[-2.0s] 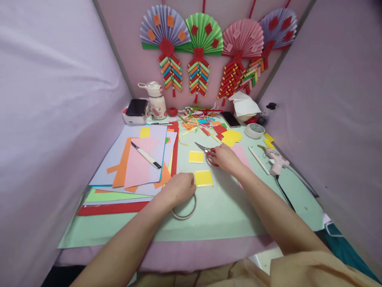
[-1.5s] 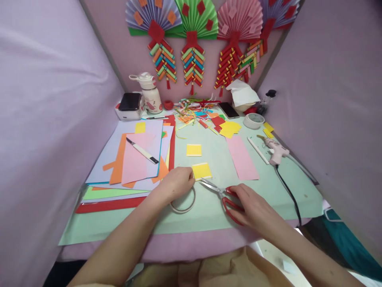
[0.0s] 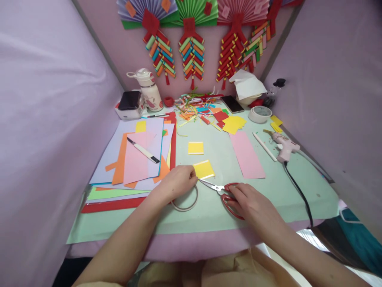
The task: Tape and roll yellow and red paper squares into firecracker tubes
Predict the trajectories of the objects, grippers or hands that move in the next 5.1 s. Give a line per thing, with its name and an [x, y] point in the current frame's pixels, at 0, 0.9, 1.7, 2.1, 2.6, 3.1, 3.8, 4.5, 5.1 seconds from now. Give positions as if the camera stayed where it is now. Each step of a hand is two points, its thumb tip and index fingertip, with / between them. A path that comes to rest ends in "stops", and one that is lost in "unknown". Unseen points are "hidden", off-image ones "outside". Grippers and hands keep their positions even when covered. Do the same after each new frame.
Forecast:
red-handled scissors: [223, 191] [233, 165] [211, 141] stops
thin double-sided tape roll: [184, 197] [181, 181] [174, 175] [174, 175] [174, 177] [174, 179] [187, 186] [188, 185] [190, 185]
left hand: [195, 178]/[193, 182] [193, 161]/[192, 165] [178, 154]/[178, 159] [180, 155]/[180, 160] [180, 156]/[181, 160] [181, 157]/[182, 162] [195, 169]/[194, 173] [198, 165]/[196, 170] [197, 165]/[194, 167]
right hand: [229, 197]/[226, 190] [235, 172]/[234, 164] [210, 185]/[201, 180] [209, 189]/[196, 181] [200, 180]/[200, 171] [213, 162]/[214, 167] [205, 168]/[202, 171] [207, 162]/[209, 167] [210, 161]/[212, 166]

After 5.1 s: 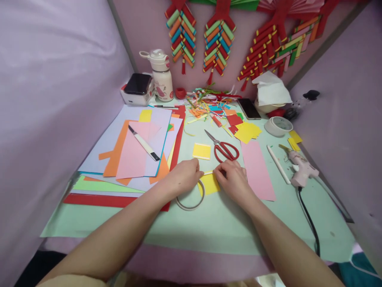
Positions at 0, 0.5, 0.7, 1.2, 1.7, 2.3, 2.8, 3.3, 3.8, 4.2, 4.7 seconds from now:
thin double-sided tape roll: [190, 194] [187, 195] [186, 195] [186, 195] [186, 195] [186, 196] [187, 196] [187, 196] [187, 198] [185, 201] [181, 199]
taped yellow paper square: [209, 184] [207, 186] [207, 187] [207, 187] [207, 187] [207, 188] [207, 187] [205, 189] [205, 188] [203, 188] [201, 189]
left hand: [201, 172]/[197, 174] [199, 172]/[194, 179] [200, 173]/[193, 181] [196, 174]/[192, 183] [197, 174]/[191, 182] [197, 174]/[193, 181] [197, 175]/[193, 181] [197, 174]/[193, 180] [197, 177]/[195, 181] [196, 181]/[194, 179] [189, 176]/[189, 178]
right hand: [216, 170]/[217, 176] [214, 170]/[216, 176] [214, 170]/[215, 177] [214, 174]/[216, 180] [214, 174]/[216, 179] [213, 174]/[216, 179] [217, 175]/[213, 176] [213, 185]/[206, 183] [212, 185]/[207, 182] [213, 185]/[207, 180] [214, 187]/[204, 176]

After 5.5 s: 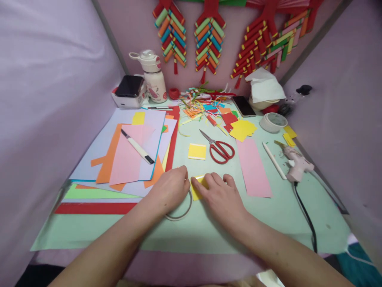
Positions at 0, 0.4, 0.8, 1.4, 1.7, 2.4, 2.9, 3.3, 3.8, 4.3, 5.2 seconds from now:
red-handled scissors: [216, 147] [216, 147] [217, 146] [219, 154] [216, 169] [213, 183] [213, 182] [212, 182] [213, 182] [218, 185] [218, 147]
thin double-sided tape roll: [177, 203] [176, 200] [178, 200] [177, 201] [176, 198] [177, 196] [177, 195] [176, 196] [178, 198] [178, 195] [175, 176]
left hand: [185, 178]/[184, 182] [189, 181]/[186, 181] [188, 178]/[185, 181] [185, 179]/[185, 183] [182, 175]/[182, 179] [181, 173]/[181, 178] [182, 172]/[181, 177] [181, 173]/[182, 178] [186, 170]/[186, 174] [188, 171]/[187, 174] [178, 156]/[176, 158]
right hand: [204, 189]/[194, 179] [191, 203]/[182, 199] [238, 153]/[233, 152] [227, 165]/[226, 158] [221, 181]/[220, 169] [218, 184]/[215, 180] [219, 182]/[216, 182] [219, 183]/[216, 182] [221, 184]/[216, 183] [231, 187]/[224, 185] [198, 185]/[196, 178]

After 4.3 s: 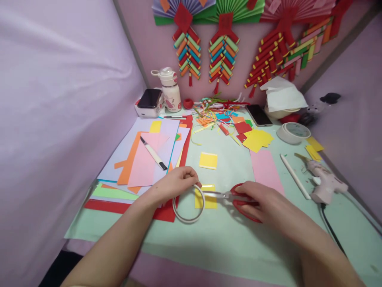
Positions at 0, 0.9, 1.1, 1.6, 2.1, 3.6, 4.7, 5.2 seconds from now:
red-handled scissors: [230, 197] [230, 156] stops
thin double-sided tape roll: [189, 203] [186, 184] [188, 183] [204, 207] [201, 207] [199, 168] [165, 152] [157, 156]
taped yellow paper square: [207, 198] [206, 198] [205, 198] [203, 201] [203, 201] [207, 179] [210, 180] [206, 183]
left hand: [199, 179]/[198, 183] [190, 164]/[189, 166] [190, 160]/[190, 165] [211, 182]/[209, 187] [207, 178]/[207, 184] [210, 191]/[210, 182] [162, 146]/[162, 139] [206, 175]/[204, 176]
right hand: [243, 201]/[236, 197] [208, 194]/[207, 188] [209, 190]/[208, 186] [212, 183]/[214, 185] [214, 184]/[212, 187] [220, 184]/[218, 189] [223, 169]/[220, 168] [218, 175]/[216, 171]

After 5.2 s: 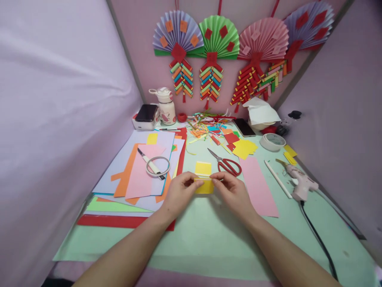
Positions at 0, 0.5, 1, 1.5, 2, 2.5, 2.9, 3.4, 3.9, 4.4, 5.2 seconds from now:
red-handled scissors: [223, 163] [223, 163] [223, 163] [223, 163] [222, 162] [214, 156] stops
taped yellow paper square: [204, 185] [222, 172] [201, 182] [204, 191] [211, 208] [211, 208] [211, 208] [206, 186] [205, 189] [209, 189] [222, 186]
pink paper strip: [258, 186] [258, 186] [258, 186] [258, 186] [258, 186] [261, 176] [264, 204] [259, 195] stops
left hand: [203, 181]/[201, 182] [191, 167]/[201, 177] [201, 178]/[202, 185] [201, 182]/[200, 185] [208, 186]/[206, 191] [210, 197]/[209, 202] [209, 192]/[208, 196] [206, 182]/[201, 182] [204, 184]/[206, 187] [204, 186]/[206, 192] [208, 182]/[209, 183]
right hand: [214, 180]/[211, 177] [225, 177]/[222, 178] [213, 178]/[212, 179] [210, 185]/[207, 187] [232, 172]/[231, 168] [228, 173]/[231, 164] [247, 182]/[242, 174] [222, 171]/[221, 168] [216, 183]/[216, 189] [214, 187]/[212, 191] [222, 180]/[217, 184]

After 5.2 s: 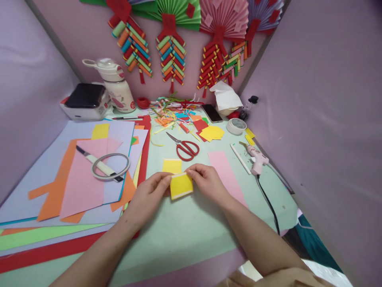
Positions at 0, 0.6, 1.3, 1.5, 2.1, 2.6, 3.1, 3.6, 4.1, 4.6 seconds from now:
taped yellow paper square: [181, 186] [175, 185] [169, 192] [167, 189] [162, 194] [155, 198] [163, 194] [164, 193] [163, 186] [161, 176]
left hand: [173, 178]/[176, 178] [173, 180]/[169, 190] [172, 181]/[169, 193] [171, 181]/[169, 191] [173, 182]/[166, 193] [172, 182]/[174, 186] [171, 183]/[173, 171] [167, 182]/[168, 168] [171, 184]/[168, 187] [173, 187]/[172, 184]
right hand: [189, 172]/[185, 177] [253, 167]/[258, 165] [245, 145]/[243, 147] [246, 133]/[243, 137] [211, 147]/[207, 142] [180, 178]/[182, 170] [182, 178]/[181, 171] [187, 176]/[183, 169] [188, 172]/[185, 165] [182, 179]/[183, 170]

